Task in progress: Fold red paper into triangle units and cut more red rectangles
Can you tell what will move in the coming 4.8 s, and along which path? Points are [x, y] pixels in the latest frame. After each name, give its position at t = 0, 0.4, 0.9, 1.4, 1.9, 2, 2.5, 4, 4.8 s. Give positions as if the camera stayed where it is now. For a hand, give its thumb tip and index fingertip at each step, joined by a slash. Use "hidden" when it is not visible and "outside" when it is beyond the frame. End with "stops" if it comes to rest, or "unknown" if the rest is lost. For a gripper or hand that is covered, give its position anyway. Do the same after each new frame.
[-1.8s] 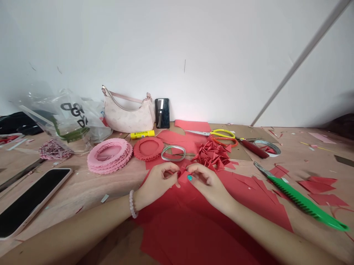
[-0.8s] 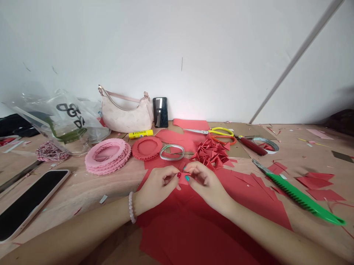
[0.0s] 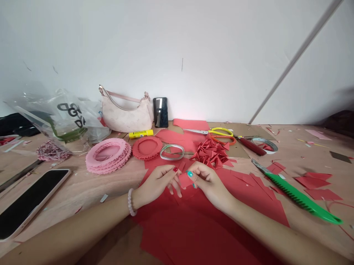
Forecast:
small folded red paper unit: [184, 180] [186, 184] [179, 187] [181, 187] [182, 187] [183, 187] [183, 188] [184, 172] [182, 173]
left hand: [180, 170]/[179, 181] [182, 179]/[186, 183] [180, 181]/[181, 187] [180, 179]/[182, 187] [182, 179]/[180, 188] [182, 178]/[181, 187] [181, 180]/[180, 189] [177, 181]/[179, 190] [178, 185]/[185, 192]
right hand: [188, 172]/[191, 180] [187, 174]/[187, 173] [186, 189]/[185, 182] [194, 183]/[185, 182] [192, 182]/[185, 180] [189, 177]/[186, 178] [186, 176]/[184, 179] [187, 176]/[187, 181] [185, 175]/[190, 179]

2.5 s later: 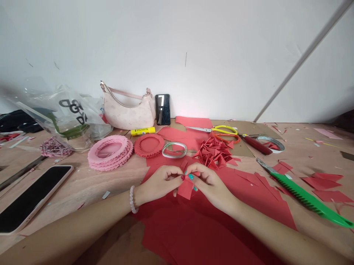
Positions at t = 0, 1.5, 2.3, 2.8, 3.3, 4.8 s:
small folded red paper unit: [186, 187] [187, 170] [185, 172] [185, 175] [184, 172] [182, 181]
left hand: [183, 179]/[182, 187] [180, 179]/[182, 189] [181, 184]/[187, 190] [183, 187]/[186, 195] [180, 179]/[177, 189] [180, 174]/[173, 184]
right hand: [189, 175]/[187, 177] [189, 174]/[190, 179] [188, 174]/[193, 178] [187, 176]/[190, 174] [192, 175]/[185, 163] [192, 175]/[194, 186]

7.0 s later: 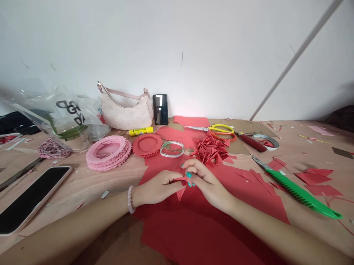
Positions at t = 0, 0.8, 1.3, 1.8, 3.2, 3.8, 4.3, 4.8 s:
small folded red paper unit: [181, 188] [181, 170] [178, 170] [180, 173] [180, 178] [181, 178] [182, 180] [183, 182]
left hand: [186, 182]/[179, 192] [181, 170]/[183, 175] [182, 173]/[184, 175] [184, 173]/[187, 175] [183, 176]/[185, 183] [183, 176]/[186, 181] [186, 176]/[188, 181] [187, 176]/[186, 186]
right hand: [188, 171]/[185, 169] [189, 169]/[186, 164] [187, 171]/[185, 170] [191, 173]/[187, 178] [189, 177]/[186, 181] [189, 175]/[186, 183] [188, 174]/[191, 183] [190, 177]/[193, 185]

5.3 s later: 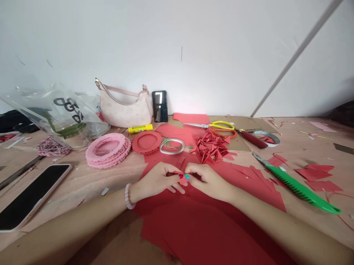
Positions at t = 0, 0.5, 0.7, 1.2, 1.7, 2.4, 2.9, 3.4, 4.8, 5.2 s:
small folded red paper unit: [184, 180] [184, 181] [183, 181] [181, 177] [179, 177] [179, 178] [180, 181] [183, 180] [180, 173] [180, 175]
left hand: [186, 178]/[188, 184] [186, 178]/[187, 187] [185, 177]/[185, 187] [185, 171]/[186, 182] [183, 172]/[182, 182] [183, 174]/[184, 185] [181, 180]/[185, 188] [184, 175]/[185, 184] [183, 174]/[188, 171] [185, 177]/[190, 175]
right hand: [190, 177]/[191, 182] [189, 181]/[191, 185] [190, 179]/[190, 184] [187, 171]/[189, 179] [190, 170]/[184, 174] [190, 174]/[184, 180] [189, 179]/[187, 182] [192, 178]/[193, 184] [188, 173]/[181, 174] [188, 176]/[181, 178]

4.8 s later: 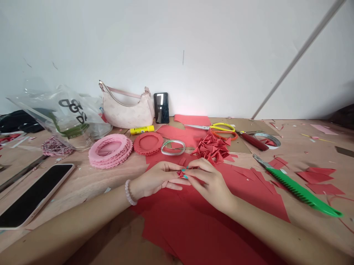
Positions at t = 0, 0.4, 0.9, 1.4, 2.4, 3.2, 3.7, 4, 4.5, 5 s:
red paper rectangle: hidden hidden hidden hidden [184, 171] [184, 174] [178, 159] [180, 159] [183, 167] [186, 177]
left hand: [184, 175]/[190, 172] [186, 178]/[191, 176] [183, 176]/[187, 173] [179, 171]/[185, 172] [176, 175]/[184, 165] [178, 174]/[184, 161] [179, 162]/[178, 159] [179, 163]/[180, 160] [185, 170]/[186, 172] [184, 170]/[190, 183]
right hand: [189, 174]/[182, 175] [189, 177]/[182, 180] [190, 174]/[189, 179] [193, 169]/[194, 179] [191, 181]/[183, 167] [192, 170]/[185, 167] [194, 176]/[181, 168] [192, 175]/[184, 173] [196, 170]/[195, 170] [190, 166]/[191, 167]

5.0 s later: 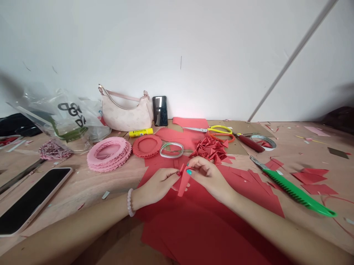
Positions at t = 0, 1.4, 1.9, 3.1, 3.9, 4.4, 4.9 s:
red paper rectangle: [184, 179] [189, 189] [188, 184] [193, 192] [188, 183] [178, 172] [181, 178]
left hand: [182, 173]/[189, 186] [184, 184]/[182, 206] [182, 179]/[177, 195] [180, 179]/[170, 187] [177, 174]/[176, 181] [167, 157]/[164, 166] [176, 173]/[177, 179]
right hand: [188, 169]/[190, 170] [187, 172]/[187, 171] [184, 174]/[181, 179] [187, 172]/[188, 180] [186, 173]/[187, 184] [190, 175]/[196, 184] [187, 178]/[182, 180]

